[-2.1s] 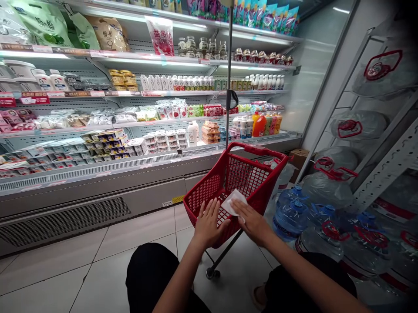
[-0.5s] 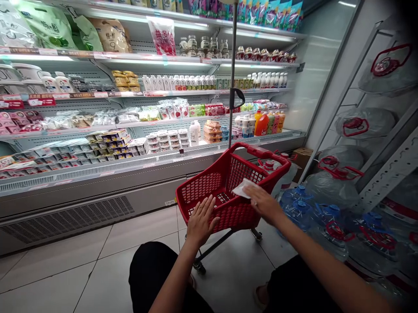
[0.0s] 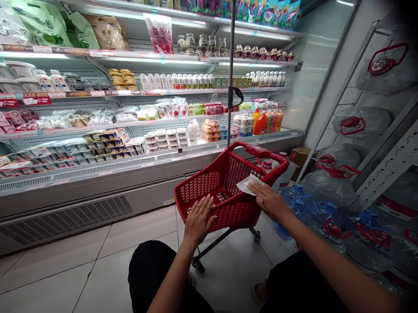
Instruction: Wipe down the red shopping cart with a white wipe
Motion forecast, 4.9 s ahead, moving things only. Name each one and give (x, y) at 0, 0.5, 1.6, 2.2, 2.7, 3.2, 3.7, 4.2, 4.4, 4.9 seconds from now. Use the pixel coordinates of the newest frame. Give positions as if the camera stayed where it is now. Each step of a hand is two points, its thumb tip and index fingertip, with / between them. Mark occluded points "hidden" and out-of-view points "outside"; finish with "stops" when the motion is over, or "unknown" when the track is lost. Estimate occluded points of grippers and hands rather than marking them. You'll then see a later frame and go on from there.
white wipe: (248, 184) (239, 191) (264, 194) (296, 192) (272, 193) (246, 199) (278, 176) (263, 183) (248, 187) (264, 177)
left hand: (215, 215)/(215, 198) (232, 209)/(225, 190) (250, 209)/(248, 192) (245, 211)/(250, 197) (263, 209)/(258, 186) (224, 196)/(228, 180) (242, 196)/(235, 180) (219, 195)/(216, 178) (217, 192)/(216, 174) (228, 194)/(220, 174)
right hand: (259, 195)/(249, 184) (248, 204)/(238, 192) (274, 203)/(258, 190) (301, 205)/(289, 191) (282, 202)/(267, 192) (258, 205)/(245, 194) (268, 179)/(260, 168) (258, 192)/(247, 180) (234, 199)/(225, 184) (259, 185)/(249, 172)

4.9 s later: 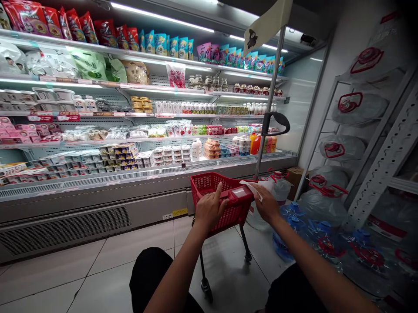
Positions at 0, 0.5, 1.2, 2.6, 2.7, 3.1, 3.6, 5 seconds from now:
white wipe: (257, 187) (254, 191) (256, 184) (236, 201) (234, 202) (231, 211) (247, 212) (252, 206)
left hand: (228, 199)/(222, 183) (224, 201)/(223, 185) (216, 200)/(220, 187) (216, 202)/(220, 183) (212, 202)/(217, 183) (215, 201)/(208, 182) (208, 200)/(202, 181) (212, 202)/(212, 186)

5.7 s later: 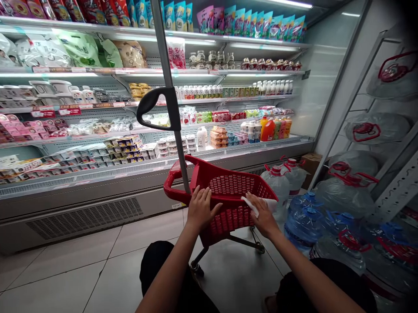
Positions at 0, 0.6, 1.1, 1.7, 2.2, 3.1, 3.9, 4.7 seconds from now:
red shopping cart: (224, 197) (222, 196) (224, 196) (235, 203) (241, 200) (237, 195) stops
white wipe: (261, 204) (248, 202) (235, 202) (251, 212) (281, 220) (279, 209) (288, 214) (283, 220)
left hand: (222, 203)/(215, 190) (224, 206)/(217, 194) (229, 209)/(224, 195) (228, 211)/(227, 198) (230, 202)/(223, 182) (228, 209)/(229, 185) (226, 207)/(225, 182) (230, 214)/(232, 192)
right hand: (252, 210)/(246, 194) (240, 207)/(234, 193) (224, 199)/(218, 189) (230, 200)/(224, 194) (257, 208)/(252, 193) (258, 201)/(253, 190) (271, 210)/(265, 200) (270, 224)/(265, 206)

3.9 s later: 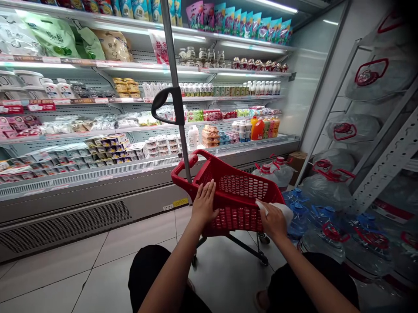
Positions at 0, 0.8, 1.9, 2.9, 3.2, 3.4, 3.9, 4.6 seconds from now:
white wipe: (278, 212) (273, 218) (255, 223) (259, 210) (258, 210) (232, 225) (257, 222) (261, 213)
left hand: (218, 208)/(217, 183) (223, 215)/(224, 192) (232, 208)/(233, 195) (224, 212)/(222, 194) (222, 209)/(221, 192) (223, 207)/(220, 195) (228, 215)/(228, 202) (227, 219)/(233, 205)
right hand: (262, 209)/(256, 199) (261, 222)/(257, 205) (244, 229)/(235, 210) (256, 216)/(246, 206) (252, 220)/(243, 208) (233, 228)/(224, 212) (257, 222)/(244, 212) (264, 214)/(255, 202)

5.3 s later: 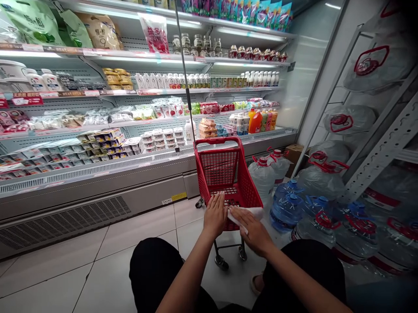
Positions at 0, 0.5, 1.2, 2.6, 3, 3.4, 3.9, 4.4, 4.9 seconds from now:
red shopping cart: (227, 183) (227, 187) (233, 187) (237, 188) (237, 186) (236, 187) (238, 188) (238, 191) (235, 191)
white wipe: (248, 215) (246, 218) (234, 211) (236, 206) (260, 193) (258, 190) (246, 200) (281, 185) (288, 174)
left hand: (226, 208)/(226, 192) (217, 205)/(215, 189) (234, 217)/(225, 197) (223, 223)/(211, 194) (227, 223)/(215, 194) (221, 222)/(213, 194) (233, 211)/(224, 190) (229, 208)/(222, 189) (233, 214)/(230, 194)
right hand: (242, 226)/(232, 209) (248, 234)/(235, 216) (234, 238)/(221, 220) (229, 218)/(217, 206) (244, 204)/(234, 191) (250, 200)/(238, 189) (233, 214)/(222, 201) (260, 196)/(250, 184) (276, 185)/(266, 173)

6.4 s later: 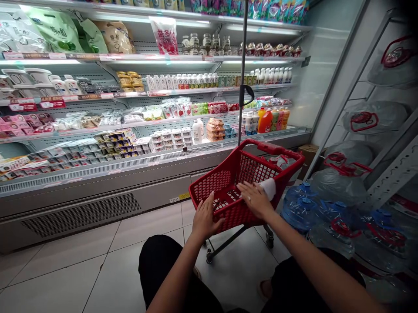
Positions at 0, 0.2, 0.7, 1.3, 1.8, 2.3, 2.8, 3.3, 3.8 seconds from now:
red shopping cart: (242, 186) (243, 186) (243, 184) (239, 182) (238, 185) (234, 184) (229, 186) (226, 184) (222, 184)
white wipe: (265, 189) (249, 200) (260, 193) (251, 195) (262, 196) (262, 213) (268, 207) (258, 219) (250, 212)
left hand: (223, 219)/(214, 193) (224, 221)/(215, 195) (244, 230)/(235, 201) (227, 220)/(222, 193) (239, 235)/(239, 205) (232, 224)/(233, 200) (237, 228)/(234, 200) (236, 226)/(232, 200) (235, 220)/(237, 198)
right hand: (241, 195)/(235, 186) (227, 206)/(219, 196) (242, 202)/(235, 191) (241, 208)/(234, 194) (262, 209)/(259, 194) (236, 219)/(231, 202) (266, 218)/(262, 201) (251, 232)/(245, 214) (244, 237)/(239, 219)

